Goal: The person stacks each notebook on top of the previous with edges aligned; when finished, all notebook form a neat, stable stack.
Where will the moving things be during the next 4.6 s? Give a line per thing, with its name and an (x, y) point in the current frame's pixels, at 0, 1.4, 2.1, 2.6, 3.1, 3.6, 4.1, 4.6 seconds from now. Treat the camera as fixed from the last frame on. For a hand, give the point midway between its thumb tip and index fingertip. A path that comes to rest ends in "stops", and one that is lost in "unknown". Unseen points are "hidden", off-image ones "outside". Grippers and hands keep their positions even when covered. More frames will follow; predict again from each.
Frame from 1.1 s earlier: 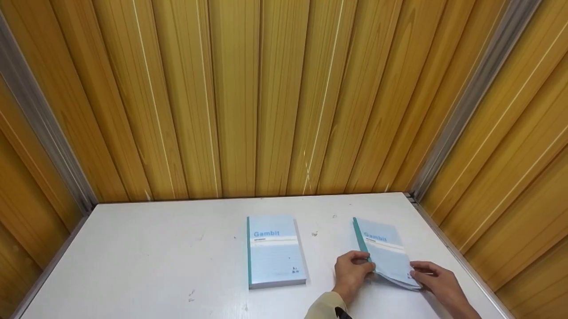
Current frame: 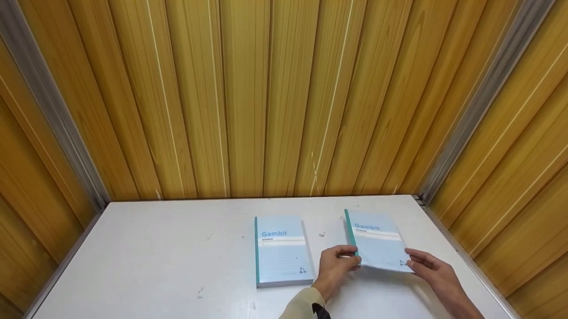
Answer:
light blue notebook with green spine: (378, 240) (325, 234) (297, 239) (287, 243) stops
left hand: (364, 258) (309, 257) (280, 265) (268, 270) (268, 271) (269, 275) stops
right hand: (411, 260) (356, 251) (327, 256) (315, 260) (313, 265) (313, 272) stops

